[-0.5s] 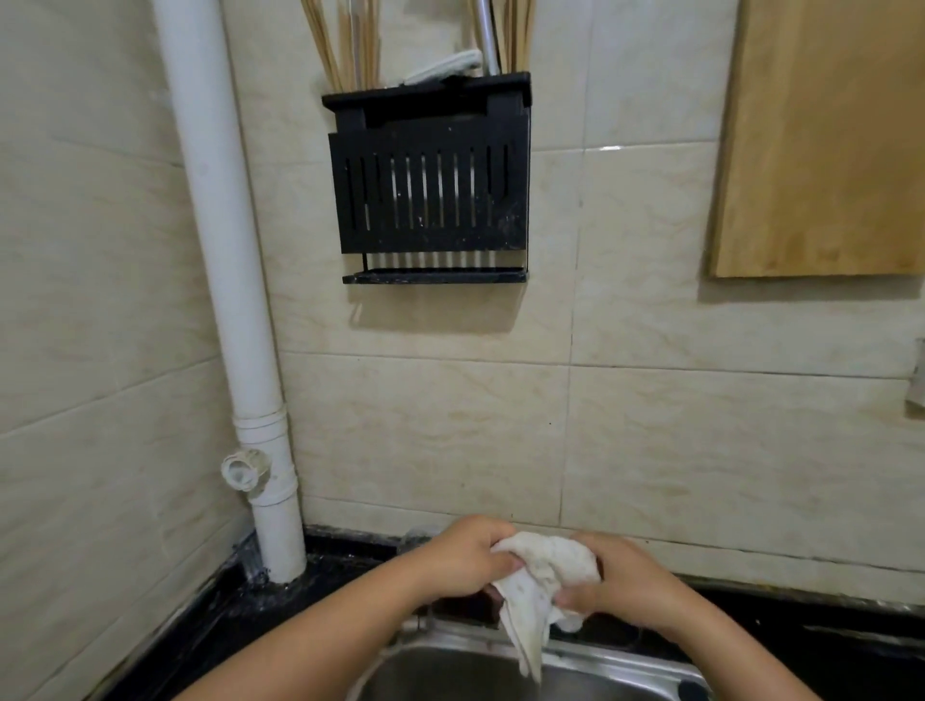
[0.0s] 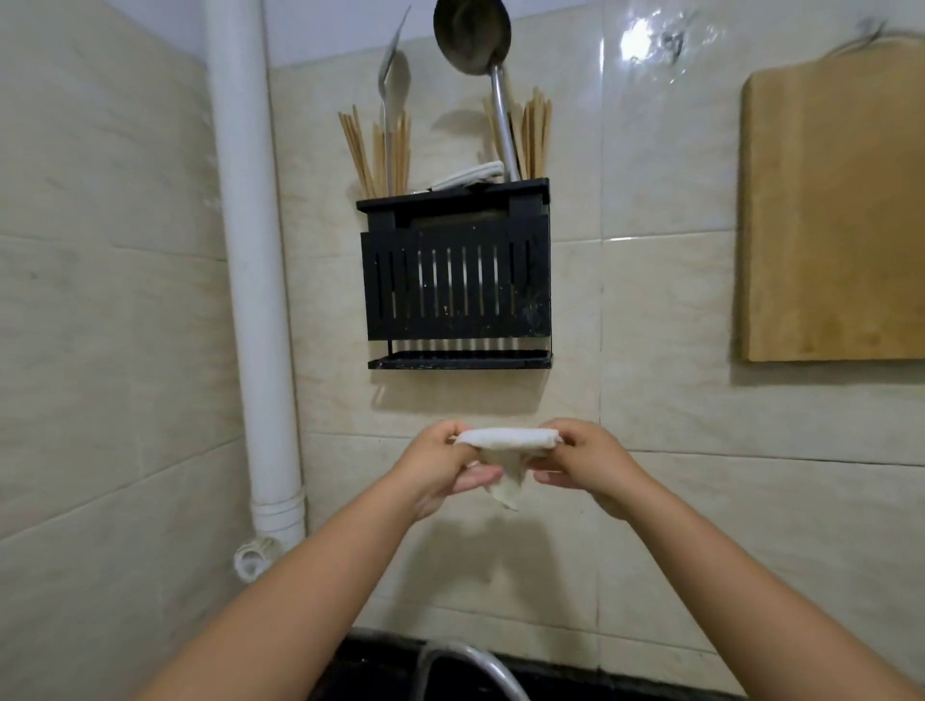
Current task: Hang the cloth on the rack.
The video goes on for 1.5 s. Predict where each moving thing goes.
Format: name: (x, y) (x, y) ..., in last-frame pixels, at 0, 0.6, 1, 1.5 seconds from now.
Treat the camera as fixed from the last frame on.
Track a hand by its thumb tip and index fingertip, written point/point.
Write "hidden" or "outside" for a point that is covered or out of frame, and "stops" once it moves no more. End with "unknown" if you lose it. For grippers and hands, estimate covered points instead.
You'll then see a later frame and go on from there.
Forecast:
white cloth: (507, 452) (496, 363) (510, 359) (493, 353)
left hand: (481, 454)/(481, 445) (468, 369)/(479, 352) (482, 358)/(487, 335) (473, 365)/(477, 349)
right hand: (542, 448)/(523, 449) (524, 360)/(505, 362) (546, 358)/(541, 362) (521, 356)/(509, 340)

